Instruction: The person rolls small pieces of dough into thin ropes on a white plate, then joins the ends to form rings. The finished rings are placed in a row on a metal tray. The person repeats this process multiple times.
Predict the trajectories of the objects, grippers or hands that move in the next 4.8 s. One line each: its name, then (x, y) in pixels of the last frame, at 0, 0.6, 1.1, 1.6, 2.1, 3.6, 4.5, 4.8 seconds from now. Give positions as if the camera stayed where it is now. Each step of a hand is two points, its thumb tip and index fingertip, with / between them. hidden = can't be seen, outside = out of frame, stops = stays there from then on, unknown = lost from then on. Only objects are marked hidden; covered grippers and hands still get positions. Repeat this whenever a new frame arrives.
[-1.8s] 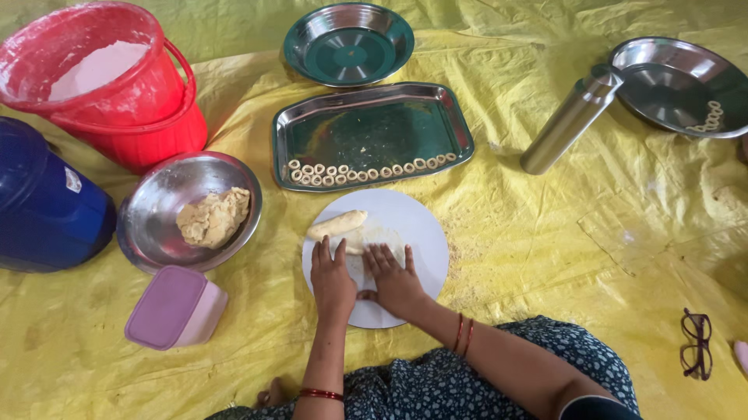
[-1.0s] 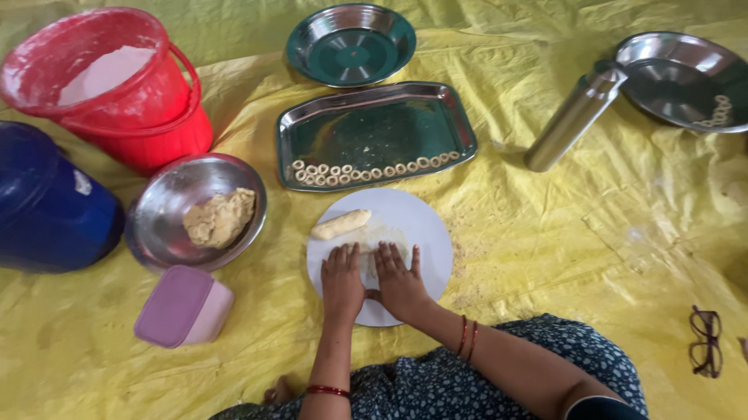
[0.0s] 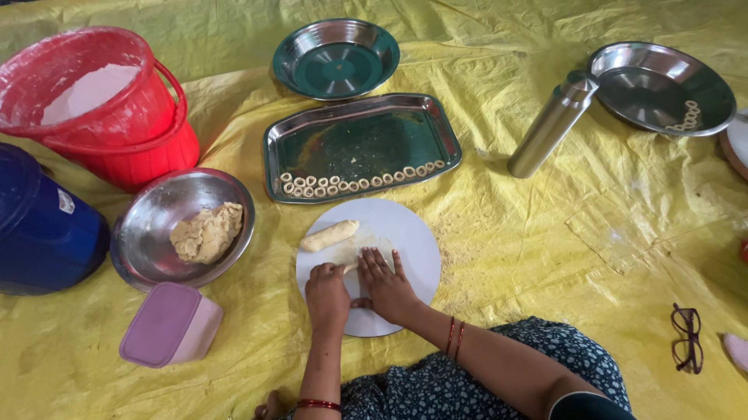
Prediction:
left hand: (339, 280)/(343, 267) (333, 280)/(339, 263) (335, 281)/(338, 265) (337, 284)/(340, 270) (336, 278)/(340, 263) outside (335, 289)/(331, 274) (335, 288)/(334, 273)
right hand: (349, 306)/(361, 255) (350, 324)/(364, 272) (347, 309)/(360, 260) (351, 315)/(362, 266) (350, 311)/(369, 261) (362, 287)/(380, 243) (351, 319)/(364, 270) (346, 314)/(362, 264)

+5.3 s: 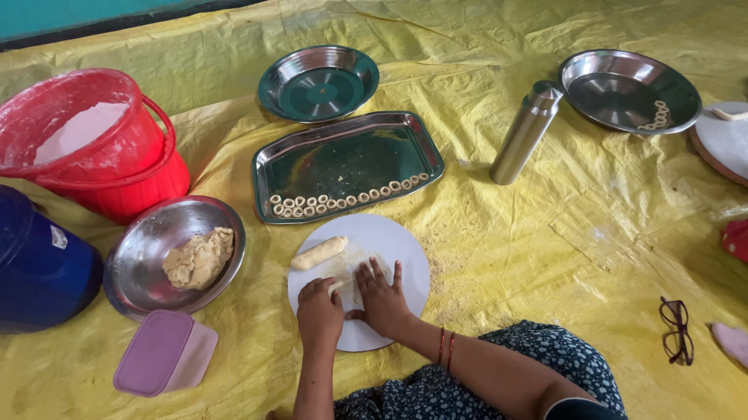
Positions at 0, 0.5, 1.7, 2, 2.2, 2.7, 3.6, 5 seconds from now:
thin dough rope: (342, 282) (345, 287) (361, 278) (358, 281) (356, 283) (345, 290) (345, 284) (348, 284)
right hand: (346, 319)/(361, 271) (344, 322)/(361, 275) (384, 268)/(377, 265) (384, 270)/(374, 264) (375, 279)/(366, 274) (373, 294)/(353, 270) (358, 292)/(355, 278) (367, 277)/(363, 274)

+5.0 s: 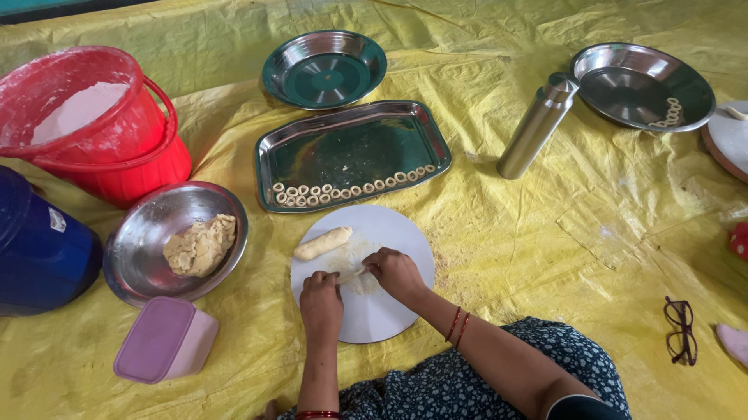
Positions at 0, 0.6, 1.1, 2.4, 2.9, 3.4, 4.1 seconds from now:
left hand: (335, 287)/(336, 276) (355, 280)/(366, 282) (338, 276)/(338, 273) (350, 280)/(342, 267) (353, 281)/(348, 275) (350, 285)/(345, 278) (349, 284)/(341, 273)
right hand: (371, 268)/(367, 265) (363, 267)/(354, 262) (363, 274)/(355, 265) (359, 280)/(356, 267) (363, 283)/(353, 272) (364, 285)/(353, 273) (363, 276)/(353, 265)

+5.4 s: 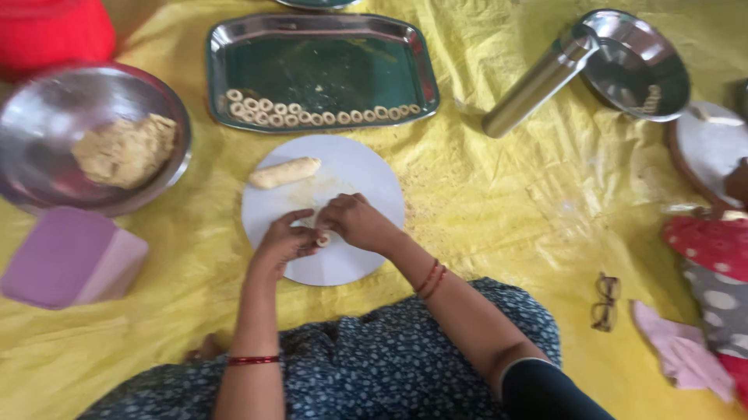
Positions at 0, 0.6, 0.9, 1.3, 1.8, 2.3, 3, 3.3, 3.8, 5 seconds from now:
thin dough rope: (319, 224) (316, 212) (330, 215) (341, 209) (330, 197) (331, 198) (330, 200) (329, 200) (322, 202) hidden
small dough ring: (323, 239) (314, 222) (320, 226) (321, 224) (312, 214) (311, 213) (310, 212) (312, 213) (307, 209) (314, 212)
left hand: (321, 233)/(313, 213) (304, 221)/(299, 206) (311, 222)/(304, 208) (317, 221)/(312, 207) (306, 214)/(305, 205) (307, 220)/(299, 207) (307, 215)/(304, 203) (307, 213)/(304, 200) (304, 209)/(303, 199) (318, 214)/(313, 205)
right hand: (330, 224)/(328, 223) (325, 218)/(319, 208) (320, 220)/(316, 214) (323, 212)/(317, 202) (328, 199)/(325, 190) (329, 201)/(326, 191) (327, 201)/(325, 192) (327, 200)/(324, 191) (323, 205)/(319, 196) (327, 218)/(322, 208)

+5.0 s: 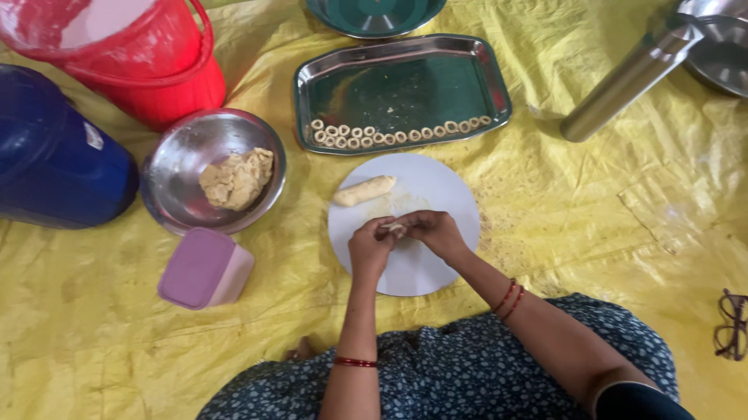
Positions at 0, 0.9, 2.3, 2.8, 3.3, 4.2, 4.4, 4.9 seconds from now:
thin dough rope: hidden (418, 220) (418, 220) (408, 222) (390, 239) (385, 252) (385, 255) (388, 245)
small dough ring: (395, 228) (380, 125) (374, 131) stops
left hand: (399, 229)/(393, 221) (388, 224)/(384, 212) (388, 229)/(386, 217) (383, 233)/(384, 221) (380, 236)/(379, 228) (351, 230)/(359, 217) stops
right hand: (407, 232)/(402, 224) (390, 120)/(387, 116) (416, 187)/(410, 180) (419, 228)/(408, 218) (396, 241)/(395, 228) (358, 276)/(371, 227) (354, 305)/(372, 254) (357, 290)/(375, 240)

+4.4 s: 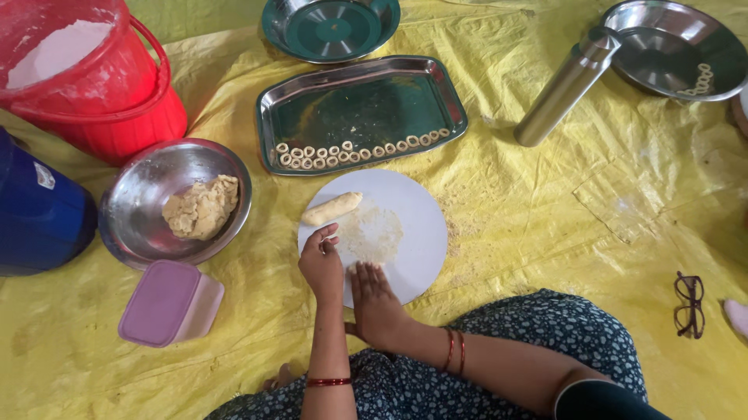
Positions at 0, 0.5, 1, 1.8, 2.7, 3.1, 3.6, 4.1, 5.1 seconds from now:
thin dough rope: (369, 264) (372, 254) (374, 244) (361, 232) (355, 222) (360, 223) (361, 222) (369, 235) (365, 230)
left hand: (327, 242)/(334, 228) (331, 240)/(339, 227) (344, 250)/(348, 228) (340, 251)/(344, 225) (344, 251)/(341, 225) (349, 253)/(343, 227) (349, 255)/(348, 224) (346, 253)/(350, 225) (343, 250)/(347, 233)
right hand: (344, 318)/(357, 264) (345, 302)/(359, 250) (395, 263)/(394, 214) (389, 252)/(377, 222) (357, 262)/(368, 217) (358, 260)/(371, 217) (360, 263)/(371, 218) (411, 239)/(406, 209) (396, 250)/(383, 222)

